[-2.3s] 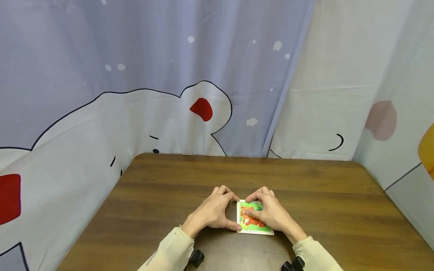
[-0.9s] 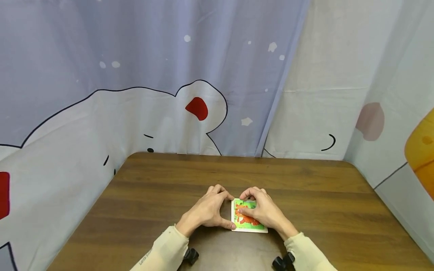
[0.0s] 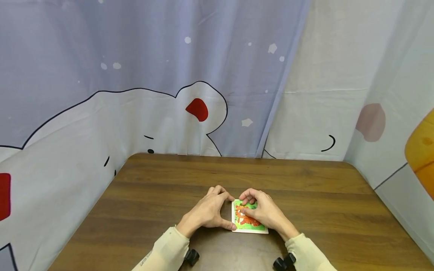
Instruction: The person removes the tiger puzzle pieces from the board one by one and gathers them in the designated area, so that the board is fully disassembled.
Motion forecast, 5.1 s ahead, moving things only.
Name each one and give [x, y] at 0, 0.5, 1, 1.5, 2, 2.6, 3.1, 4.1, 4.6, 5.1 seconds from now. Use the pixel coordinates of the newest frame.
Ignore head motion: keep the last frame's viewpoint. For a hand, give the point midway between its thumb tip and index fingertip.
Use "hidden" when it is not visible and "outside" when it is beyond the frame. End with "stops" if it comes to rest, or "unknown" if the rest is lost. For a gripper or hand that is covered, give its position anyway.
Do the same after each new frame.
green and orange corner puzzle piece: [239, 206] [240, 206] [240, 205] [255, 192] [275, 183] [303, 190] [319, 195] [322, 207] stops
right hand: [238, 204] [238, 204] [239, 203] [254, 191] [273, 184] [300, 188] [317, 194] [320, 205] [320, 206] [322, 203]

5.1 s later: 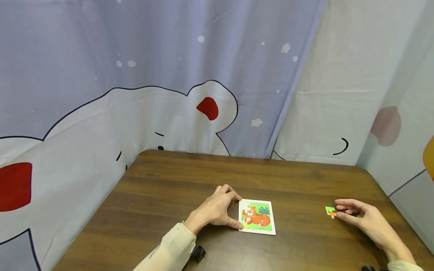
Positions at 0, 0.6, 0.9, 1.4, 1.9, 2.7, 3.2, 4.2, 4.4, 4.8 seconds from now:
right hand: [331, 207] [329, 196] [317, 190] [293, 182] [264, 187] [247, 205] [247, 208] [245, 214] stops

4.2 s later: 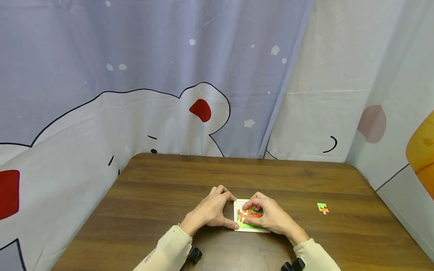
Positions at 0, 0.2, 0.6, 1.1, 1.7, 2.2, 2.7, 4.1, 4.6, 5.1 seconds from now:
orange and white tiger-face puzzle piece: [243, 214] [243, 214] [243, 213] [243, 213] [243, 212] [243, 212] [244, 211] [290, 192] [317, 199] [328, 212]
right hand: [240, 214] [241, 214] [241, 214] [241, 213] [242, 211] [242, 211] [243, 209] [289, 190] [315, 198] [326, 209]

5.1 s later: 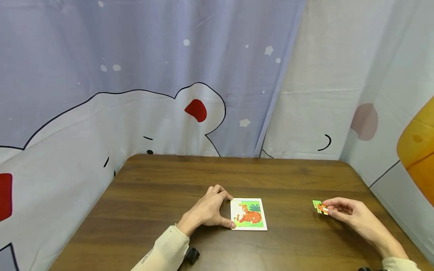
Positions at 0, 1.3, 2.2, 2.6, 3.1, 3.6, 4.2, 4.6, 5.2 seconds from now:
orange and white tiger-face puzzle piece: [323, 209] [322, 216] stops
right hand: [321, 206] [321, 213] [320, 214] [326, 201] [316, 188] [287, 177] [259, 183] [248, 193] [240, 204]

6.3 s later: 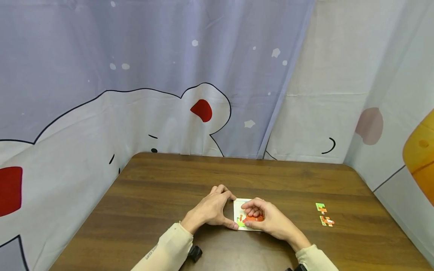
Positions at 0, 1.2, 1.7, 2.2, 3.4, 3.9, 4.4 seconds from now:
green and yellow corner puzzle piece: [242, 223] [242, 223] [243, 221] [242, 220] [242, 218] [243, 215] [247, 207]
right hand: [241, 214] [239, 219] [240, 219] [239, 218] [240, 215] [242, 212] [247, 207]

